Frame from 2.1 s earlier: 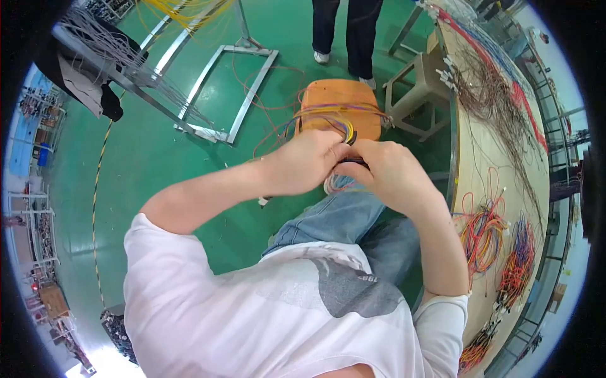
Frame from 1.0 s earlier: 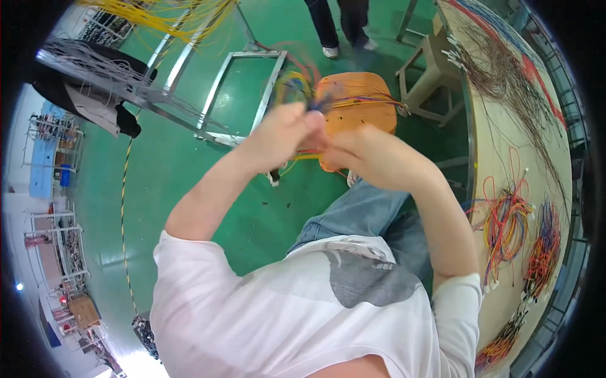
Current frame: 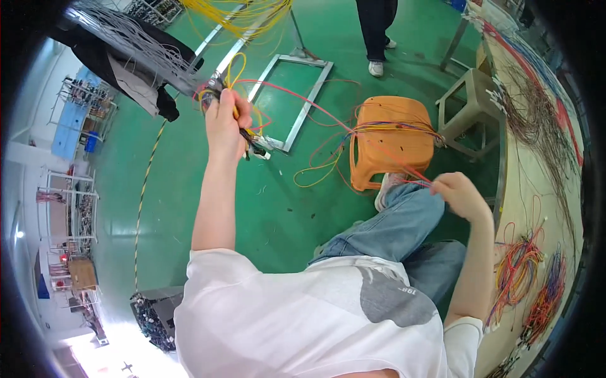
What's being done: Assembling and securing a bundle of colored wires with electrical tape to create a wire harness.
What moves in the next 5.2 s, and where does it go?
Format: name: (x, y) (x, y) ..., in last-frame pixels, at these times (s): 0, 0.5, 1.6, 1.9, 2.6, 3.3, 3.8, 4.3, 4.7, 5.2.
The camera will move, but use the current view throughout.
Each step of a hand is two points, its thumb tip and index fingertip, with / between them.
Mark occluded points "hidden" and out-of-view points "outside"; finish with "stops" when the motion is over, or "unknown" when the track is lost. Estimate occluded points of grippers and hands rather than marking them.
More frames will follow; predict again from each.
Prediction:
coiled multicolored wire harness with black tape: (227, 106) (375, 168) (388, 158) (435, 208) (429, 173) (436, 168) (433, 175) (444, 166) (451, 176) (441, 188)
left hand: (227, 91)/(241, 102) (388, 139)/(380, 161) (402, 137)/(391, 149) (416, 230)/(400, 216) (422, 138)/(418, 152) (424, 156)/(421, 149) (431, 163)/(427, 149) (443, 171)/(441, 158) (444, 193)/(446, 178) (442, 187)/(442, 173)
right hand: (435, 184)/(435, 193) (403, 146)/(412, 157) (413, 158)/(415, 161) (444, 171)/(445, 173) (427, 197)/(434, 180) (432, 215)/(436, 210) (429, 217)/(434, 213) (453, 177)/(459, 187) (455, 181)/(459, 184) (460, 194)/(457, 185)

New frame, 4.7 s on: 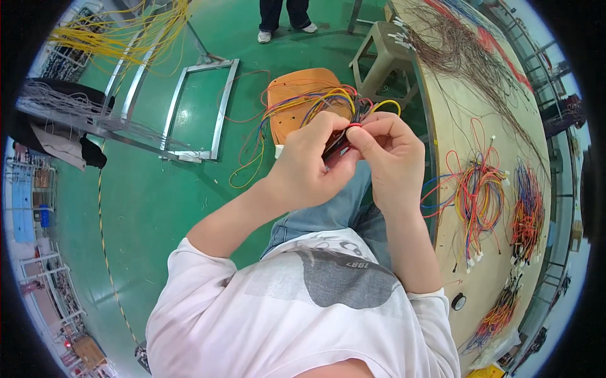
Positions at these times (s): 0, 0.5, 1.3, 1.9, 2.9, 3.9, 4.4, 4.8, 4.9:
coiled multicolored wire harness with black tape: (350, 128) (343, 144) (358, 140) (359, 158) (383, 161) (484, 278) (539, 314) hidden hidden
left hand: (350, 148)/(345, 132) (346, 142)/(340, 128) (361, 117)/(344, 110) (362, 133)/(362, 114) (362, 173)/(357, 156) (484, 269)/(502, 261) (415, 177)/(428, 163) (302, 119)/(296, 112) (306, 109)/(299, 96)
right hand: (356, 131)/(362, 132) (366, 142)/(361, 134) (425, 84)/(416, 102) (432, 185)/(451, 189) (443, 230)/(459, 241) (480, 291)/(500, 257) (536, 320)/(539, 317) (508, 320)/(514, 318) (508, 318)/(515, 318)

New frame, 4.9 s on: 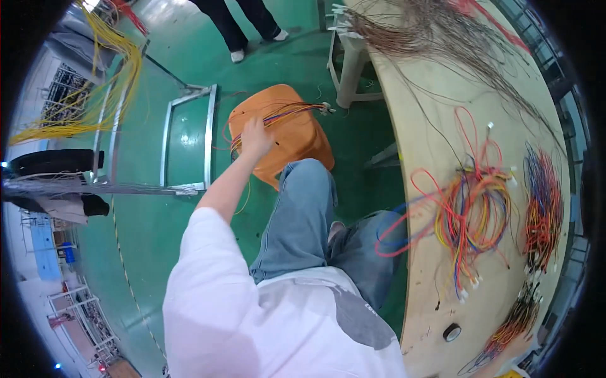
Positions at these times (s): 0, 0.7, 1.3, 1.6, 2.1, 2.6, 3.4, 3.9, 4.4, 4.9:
long multicolored wire bundle with white connectors: (270, 119) (267, 141) (287, 237) (334, 283) (342, 283) (348, 271) (347, 268) (375, 286) (387, 300) (394, 302)
black electrical tape roll: (452, 332) (452, 332) (452, 332) (452, 332) (452, 332) (452, 332) (452, 332) (450, 319) (424, 328) (413, 337)
left hand: (258, 132)/(247, 120) (305, 122)/(293, 117) (267, 258)/(266, 266) (324, 318)/(331, 320) (337, 334)/(339, 329) (345, 315)/(347, 315) (361, 274)/(352, 266) (417, 315)/(420, 313) (415, 324)/(420, 320) (423, 311)/(421, 309)
right hand: (523, 314)/(531, 312) (505, 286)/(522, 272) (377, 236)/(353, 222) (419, 307)/(388, 290) (383, 337)/(400, 316) (400, 331)/(413, 320) (438, 305)/(440, 300) (435, 328)/(445, 326) (408, 340)/(421, 336) (419, 324)/(414, 325)

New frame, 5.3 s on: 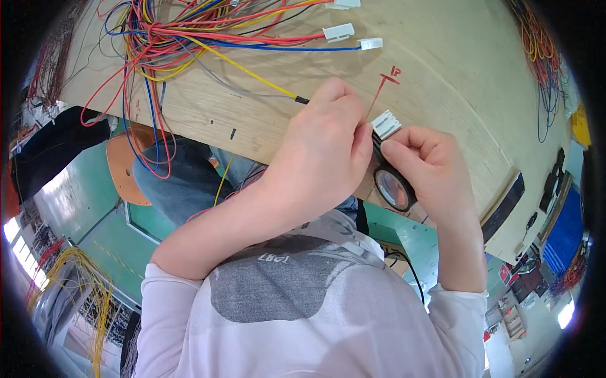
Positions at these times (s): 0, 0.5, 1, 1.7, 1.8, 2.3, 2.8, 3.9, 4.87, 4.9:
long multicolored wire bundle with white connectors: (376, 135) (381, 136) (380, 133) (383, 134) (384, 136) (386, 134) (387, 137) (318, 218) (188, 254) (186, 252)
black electrical tape roll: (394, 187) (400, 187) (401, 183) (403, 183) (405, 184) (403, 183) (402, 184) hidden (194, 188) (192, 187)
left hand: (361, 131)/(353, 130) (369, 128)/(357, 129) (367, 127)/(360, 122) (369, 126)/(360, 122) (370, 127)/(360, 128) (370, 122)/(364, 122) (375, 120)/(365, 119) (319, 172)/(320, 175) (140, 228)/(206, 172) (141, 236)/(201, 168)
right hand: (388, 147)/(385, 159) (394, 145)/(392, 160) (393, 141)/(393, 156) (396, 141)/(394, 154) (399, 143)/(397, 156) (399, 143)/(396, 155) (399, 143)/(398, 153) (382, 175)/(368, 158) (168, 232)/(154, 209) (162, 230)/(150, 206)

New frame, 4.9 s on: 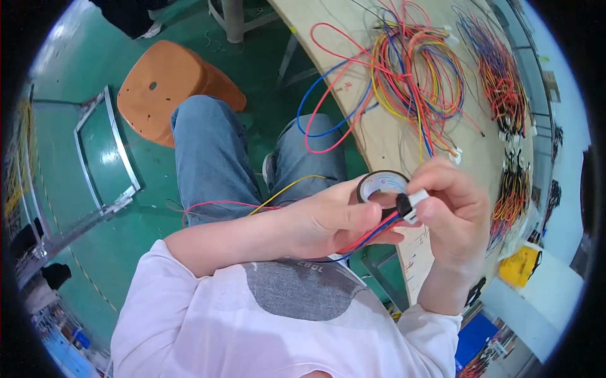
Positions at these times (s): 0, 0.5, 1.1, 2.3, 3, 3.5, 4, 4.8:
long multicolored wire bundle with white connectors: (374, 232) (350, 228) (246, 249) (364, 214) (364, 213) (376, 202) (362, 198) (239, 214)
black electrical tape roll: (383, 190) (358, 161) (377, 187) (365, 277) (371, 260) (376, 229) (378, 228) (382, 225)
left hand: (383, 199)/(411, 189) (383, 171)/(388, 178) (391, 251)/(395, 188) (358, 273)/(375, 234) (356, 249)/(377, 224) (378, 236)/(394, 211) (376, 211)/(374, 160) (380, 205)/(394, 176)
right hand: (415, 210)/(412, 190) (391, 238)/(399, 217) (397, 229)/(406, 211) (395, 195)/(387, 185) (402, 193)/(393, 182) (427, 188)/(414, 177) (412, 190)/(409, 176) (409, 179)/(398, 173)

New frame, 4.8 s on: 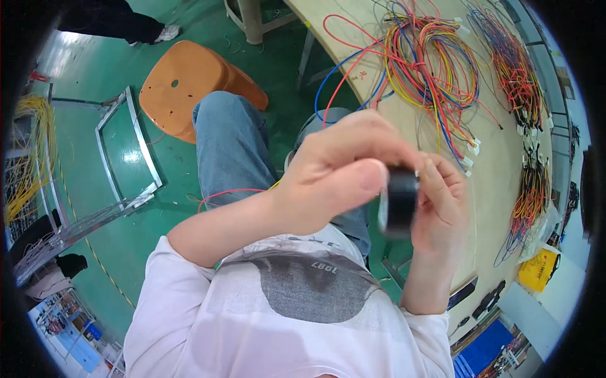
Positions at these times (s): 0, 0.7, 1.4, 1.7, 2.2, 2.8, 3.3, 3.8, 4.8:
long multicolored wire bundle with white connectors: (256, 192) (375, 164) (354, 205) (347, 187) (336, 197) (333, 196) (325, 180) (348, 193) (346, 200)
black electrical tape roll: (399, 201) (395, 130) (376, 237) (377, 156) (355, 184) (335, 239) (345, 148) (320, 227) (340, 159)
left hand: (396, 175)/(411, 155) (393, 182)/(392, 118) (381, 245)/(394, 189) (376, 199)/(376, 149) (357, 243)/(358, 192) (329, 244)/(355, 182) (350, 194)/(349, 138) (332, 239)/(343, 153) (351, 189)/(369, 159)
right hand: (427, 162)/(416, 156) (438, 157)/(433, 145) (413, 174)/(410, 175) (405, 175)/(406, 173) (407, 187)/(413, 186) (420, 179)/(424, 180) (359, 187)/(371, 178) (391, 194)/(404, 189) (427, 192)/(425, 186)

